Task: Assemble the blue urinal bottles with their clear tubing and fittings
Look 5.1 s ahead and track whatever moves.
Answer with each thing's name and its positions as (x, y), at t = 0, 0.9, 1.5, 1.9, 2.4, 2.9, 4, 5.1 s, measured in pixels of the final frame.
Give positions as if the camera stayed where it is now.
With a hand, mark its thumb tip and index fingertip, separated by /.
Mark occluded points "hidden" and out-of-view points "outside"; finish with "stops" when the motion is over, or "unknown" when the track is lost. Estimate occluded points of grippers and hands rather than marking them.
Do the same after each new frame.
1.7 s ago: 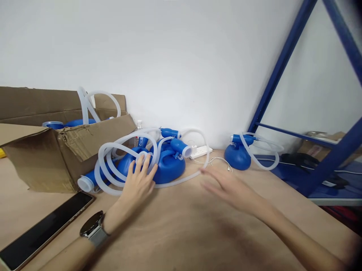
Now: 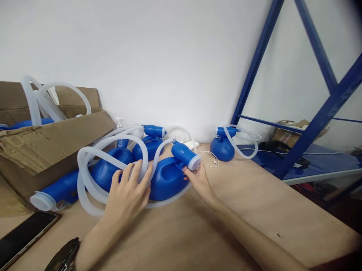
blue urinal bottle body: (168, 179) (166, 162) (185, 203) (166, 174) (170, 171) (173, 175) (163, 176) (163, 176)
blue funnel with handle: (184, 155) (209, 153) (213, 175) (188, 158) (192, 159) (192, 160) (165, 150) (169, 148)
clear corrugated hose: (107, 166) (93, 129) (129, 171) (108, 157) (114, 150) (114, 158) stops
white plastic ring: hidden hidden hidden hidden hidden hidden (179, 151) (193, 140)
clear lid with tab: (195, 163) (227, 171) (233, 185) (201, 168) (205, 168) (205, 169) hidden (187, 153)
left hand: (146, 179)/(151, 165) (136, 161)/(140, 160) (159, 183)/(159, 183) (148, 167)/(148, 162) (154, 167)/(155, 149) (174, 160)/(194, 145) (161, 163)/(164, 136) (161, 160)/(164, 136)
right hand: (181, 168)/(190, 161) (202, 170)/(217, 149) (212, 186)/(216, 176) (188, 172)/(193, 164) (190, 170)/(196, 159) (185, 170)/(194, 153) unknown

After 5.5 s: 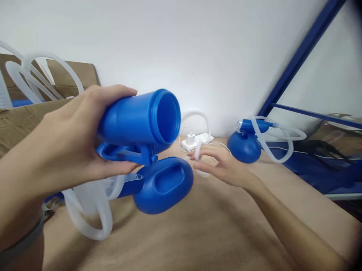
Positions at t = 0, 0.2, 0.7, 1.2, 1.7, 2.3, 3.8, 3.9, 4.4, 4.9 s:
blue urinal bottle body: (163, 185) (160, 188) (200, 181) (213, 172) stops
blue funnel with handle: (155, 133) (141, 122) (135, 118) (162, 265) (180, 224) (197, 207) (194, 210) (193, 209) (195, 212) (199, 223)
clear corrugated hose: (81, 199) (80, 214) (119, 194) (121, 199) (138, 200) (145, 202) (147, 195) (147, 194) (144, 196) (145, 191)
white plastic ring: (198, 152) (178, 153) (218, 151) (235, 178) hidden hidden hidden hidden hidden hidden
white cap with hose connector: (115, 184) (115, 184) (170, 171) (202, 175) stops
right hand: (192, 168)/(193, 166) (167, 178)/(167, 158) (212, 163)/(209, 159) (221, 181)/(234, 190) (189, 211)/(185, 214) (192, 218)/(187, 188) (195, 222)/(187, 197) (196, 222)/(187, 198) (201, 222)/(189, 204) (201, 249)/(189, 202)

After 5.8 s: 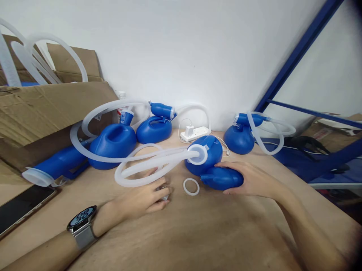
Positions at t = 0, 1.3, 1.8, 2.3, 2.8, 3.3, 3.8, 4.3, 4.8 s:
blue urinal bottle body: (208, 154) (208, 154) (208, 154) (208, 154) (208, 154) (212, 162) (215, 162) (210, 166) (211, 168)
blue funnel with handle: (222, 178) (172, 176) (185, 192) stops
clear corrugated hose: (150, 166) (151, 164) (151, 164) (148, 160) (154, 155) stops
clear lid with tab: hidden hidden (227, 151) (240, 163) (222, 191) stops
white cap with hose connector: (197, 154) (197, 154) (197, 154) (197, 154) (197, 154) (191, 151) (189, 149) stops
left hand: (165, 197)/(167, 194) (149, 190)/(150, 183) (151, 185)/(150, 182) (134, 172)/(135, 169) (145, 177)/(140, 152) (150, 166)/(158, 160) (161, 181)/(163, 181) (190, 160)/(180, 143) (189, 159)/(180, 144)
right hand: (224, 188)/(214, 164) (174, 178)/(161, 178) (229, 153)/(225, 149) (240, 165)/(237, 166) (220, 165)/(215, 146) (184, 165)/(188, 142) (179, 161)/(196, 146) (191, 164)/(197, 149) (187, 162)/(205, 151)

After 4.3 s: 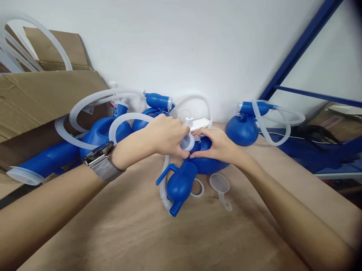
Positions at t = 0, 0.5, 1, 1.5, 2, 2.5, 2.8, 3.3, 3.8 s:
white cap with hose connector: (187, 142) (186, 140) (189, 132) (187, 130) (180, 129) (160, 123) (165, 126) (171, 132) (176, 133)
left hand: (188, 153)/(178, 135) (187, 152)/(177, 137) (182, 141)/(184, 130) (187, 142)/(185, 131) (185, 136)/(179, 130) (173, 134)/(156, 120) (174, 132)/(163, 111) (182, 143)/(179, 114) (190, 147)/(186, 118)
right hand: (189, 157)/(196, 141) (186, 155)/(205, 143) (185, 156)/(198, 143) (187, 151)/(196, 142) (200, 134)/(183, 126) (185, 119)/(191, 133) (167, 140)/(162, 125) (178, 137)/(172, 141) (184, 138)/(176, 139)

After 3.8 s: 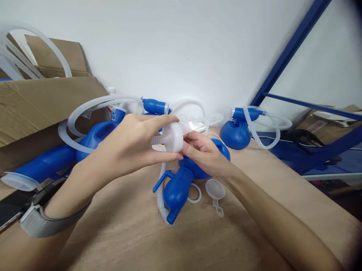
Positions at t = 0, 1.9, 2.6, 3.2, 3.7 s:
right hand: (178, 143)/(172, 144) (167, 164)/(166, 141) (175, 137)/(172, 145) (178, 147)/(181, 154) (185, 141)/(187, 146)

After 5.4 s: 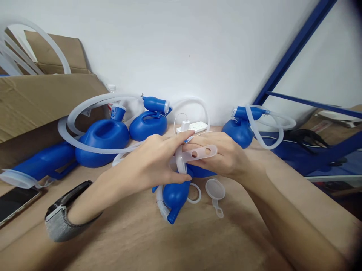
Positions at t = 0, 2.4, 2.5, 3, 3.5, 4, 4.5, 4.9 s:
white cap with hose connector: (182, 159) (192, 161) (192, 162) (170, 141) (163, 146) (164, 149) (172, 152) (172, 153)
left hand: (187, 172)/(196, 133) (170, 153)/(203, 124) (170, 154)/(203, 125) (180, 159)/(178, 112) (170, 159)/(169, 122) (169, 160)/(175, 132) (173, 164)/(186, 139) (173, 165)/(186, 140)
right hand: (185, 148)/(189, 158) (175, 147)/(165, 137) (176, 148)/(164, 136) (186, 145)/(185, 140) (185, 164)/(166, 155) (178, 163)/(167, 160) (185, 158)/(180, 165) (182, 163)/(177, 169)

